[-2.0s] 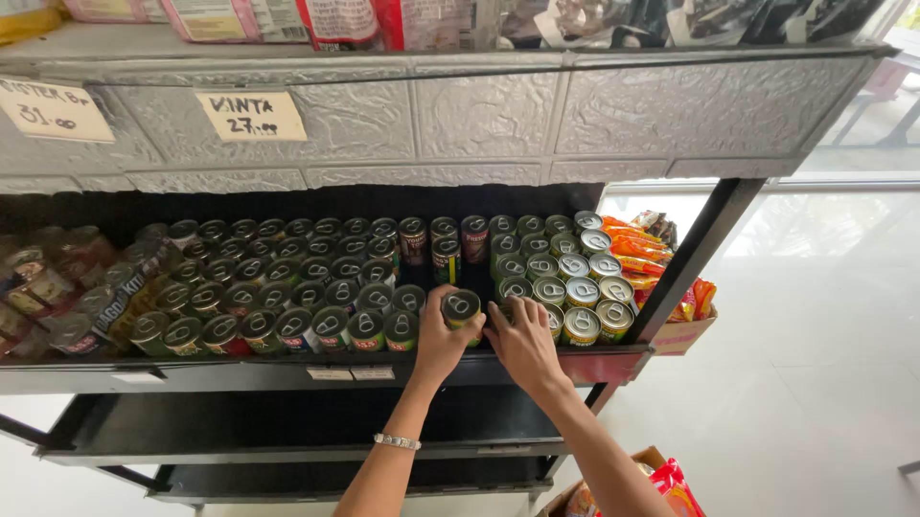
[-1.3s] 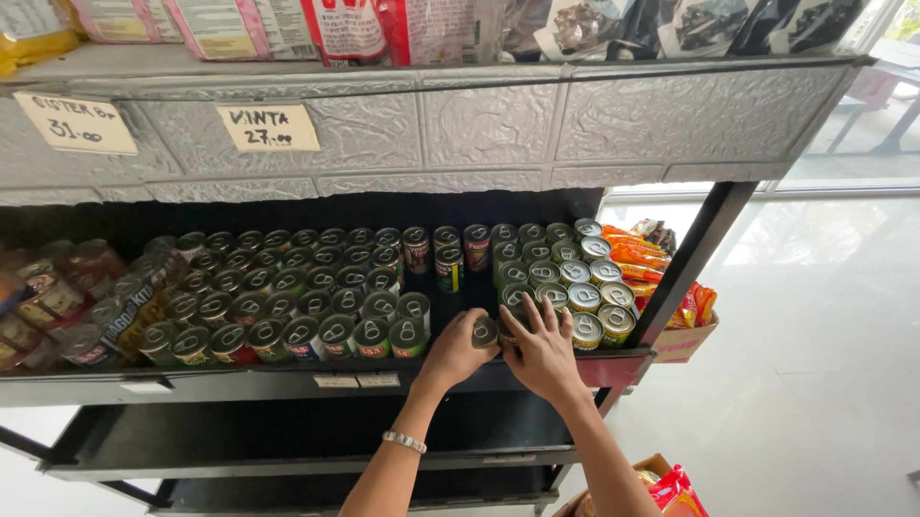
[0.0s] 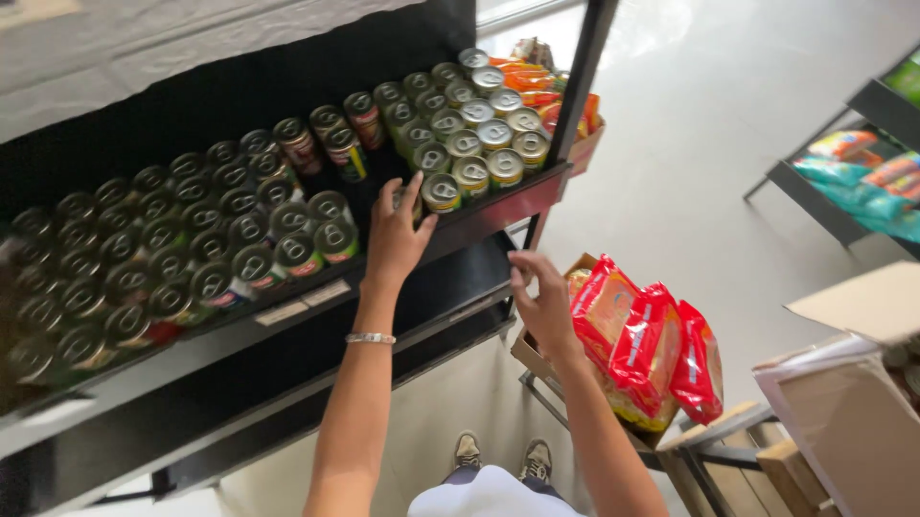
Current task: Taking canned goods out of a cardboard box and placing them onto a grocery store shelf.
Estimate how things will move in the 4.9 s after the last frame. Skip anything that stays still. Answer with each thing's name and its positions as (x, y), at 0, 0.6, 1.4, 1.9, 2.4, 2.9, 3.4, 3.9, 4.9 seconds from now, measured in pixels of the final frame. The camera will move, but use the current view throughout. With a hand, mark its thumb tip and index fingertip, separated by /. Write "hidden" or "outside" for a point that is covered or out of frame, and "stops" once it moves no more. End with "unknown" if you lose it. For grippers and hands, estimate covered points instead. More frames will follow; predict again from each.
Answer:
left hand: (435, 216)/(418, 173) (426, 209)/(385, 173) (426, 215)/(411, 182) (723, 356)/(739, 352) outside outside outside outside outside
right hand: (514, 270)/(514, 255) (431, 205)/(447, 174) (479, 232)/(477, 207) (813, 459)/(774, 451) outside outside outside outside outside

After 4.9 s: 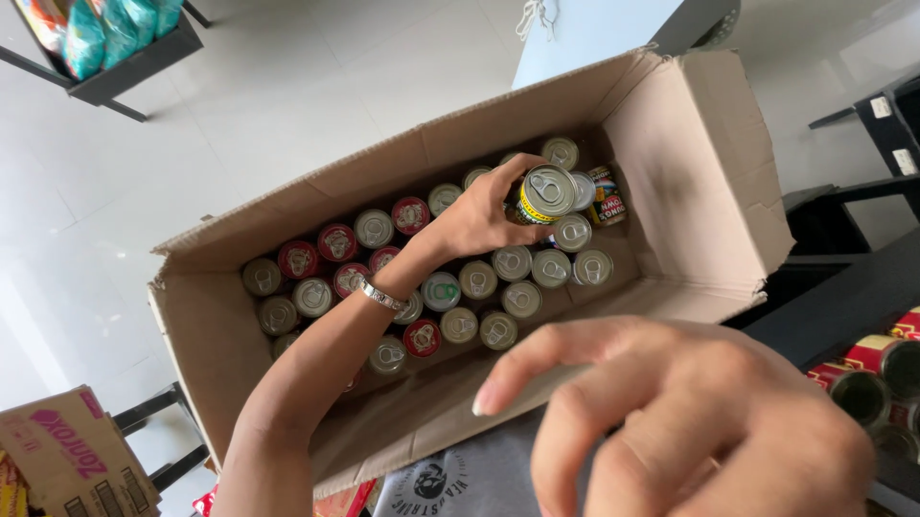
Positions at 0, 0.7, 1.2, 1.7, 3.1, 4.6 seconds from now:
green can with yellow top band: (543, 197) (518, 147) (519, 141) (517, 170) outside outside
silver-lidded caldereta can: (579, 191) (579, 191) (575, 189) (571, 187) outside outside
left hand: (548, 235)/(549, 162) (532, 193)/(530, 112) (538, 185)/(534, 111) (533, 195)/(526, 147) outside outside
right hand: outside outside (646, 324)/(617, 316) (558, 211)/(583, 187) outside outside

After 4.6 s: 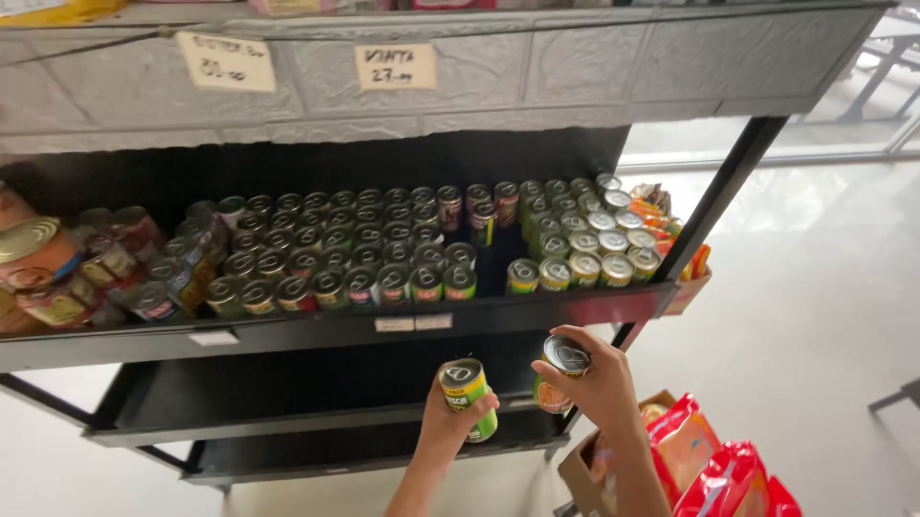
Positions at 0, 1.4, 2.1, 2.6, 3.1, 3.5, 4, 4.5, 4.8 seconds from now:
green can with yellow top band: (469, 398) (508, 232) (517, 229) stops
silver-lidded caldereta can: (559, 372) (535, 222) (524, 240) (527, 253) (531, 244) (529, 244) (534, 240) stops
left hand: (493, 397)/(475, 375) (546, 249)/(507, 219) (539, 265)/(507, 227) (532, 256)/(509, 240) (520, 245)/(513, 225) (518, 252)/(515, 242) (518, 237)/(507, 219) (518, 232)/(509, 219) (515, 229)/(508, 220)
right hand: (534, 368)/(553, 334) (523, 243)/(526, 210) (515, 231)/(517, 218) (567, 243)/(561, 229) (541, 258)/(539, 249) (532, 262)/(533, 246) (535, 258)/(537, 246) (533, 237)/(533, 222) (535, 239)/(535, 219)

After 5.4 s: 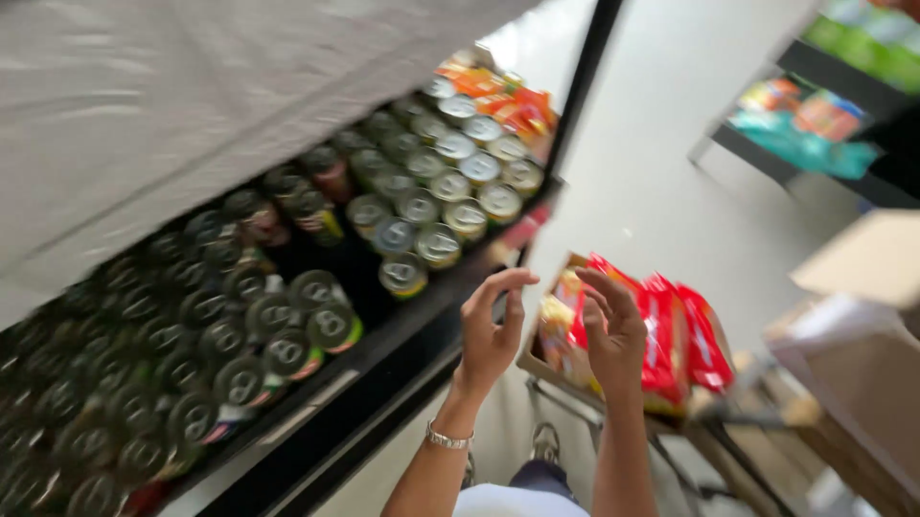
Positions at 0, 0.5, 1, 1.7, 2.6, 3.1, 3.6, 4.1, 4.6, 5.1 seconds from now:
left hand: (515, 288)/(526, 274) (877, 450)/(913, 452) outside outside outside outside outside outside outside outside
right hand: (589, 301)/(592, 274) outside outside outside outside outside outside (903, 495)/(810, 463) outside (424, 500)/(427, 447)

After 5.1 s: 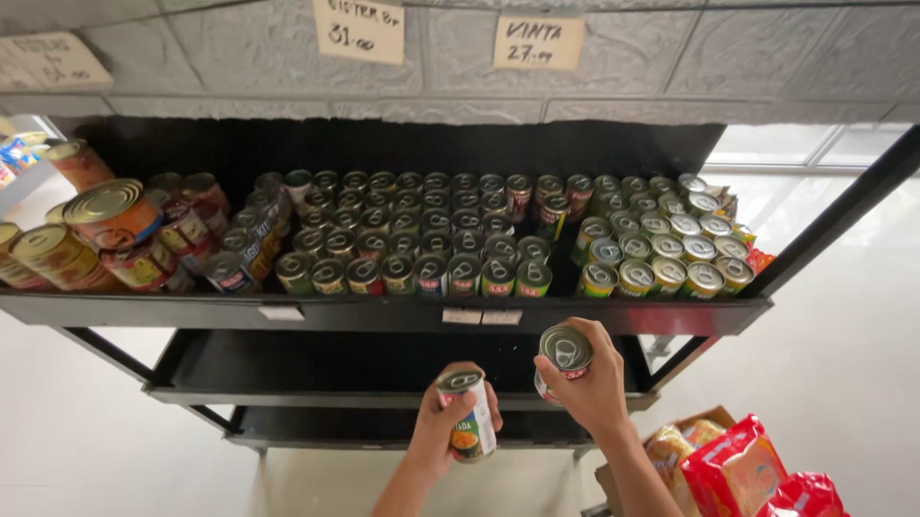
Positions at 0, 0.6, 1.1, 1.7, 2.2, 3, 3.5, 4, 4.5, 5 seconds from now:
blue-green tuna afritada can: (466, 412) (510, 351) (513, 332) (524, 278) (531, 194) (517, 229) stops
blue and white tuna can: (562, 359) (619, 240) (543, 213) (532, 167) stops
left hand: (475, 394)/(481, 378) (537, 325)/(533, 314) (546, 299)/(536, 289) (566, 270)/(500, 208) (543, 243)/(529, 209) (535, 241)/(518, 225) (589, 260)/(581, 240) outside outside unknown
right hand: (542, 356)/(566, 325) (603, 253)/(621, 221) (524, 223)/(542, 195) (535, 294)/(528, 238) (532, 194)/(553, 165) (584, 216)/(573, 191) (773, 437)/(761, 421) outside outside unknown

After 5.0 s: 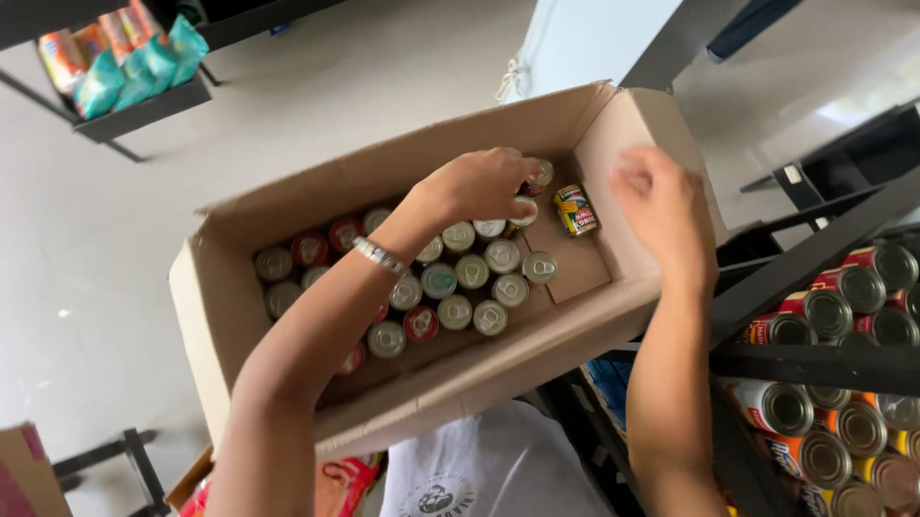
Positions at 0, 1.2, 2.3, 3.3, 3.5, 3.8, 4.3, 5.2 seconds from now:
red Young's Town can: (538, 174) (553, 148) outside outside outside outside outside outside
dark green can with yellow vertical stripe: (523, 211) (564, 188) outside outside outside outside outside outside
left hand: (532, 215)/(535, 175) (559, 169)/(557, 120) outside outside outside outside outside outside
right hand: (606, 182)/(616, 162) (579, 206)/(587, 191) outside outside outside outside outside outside

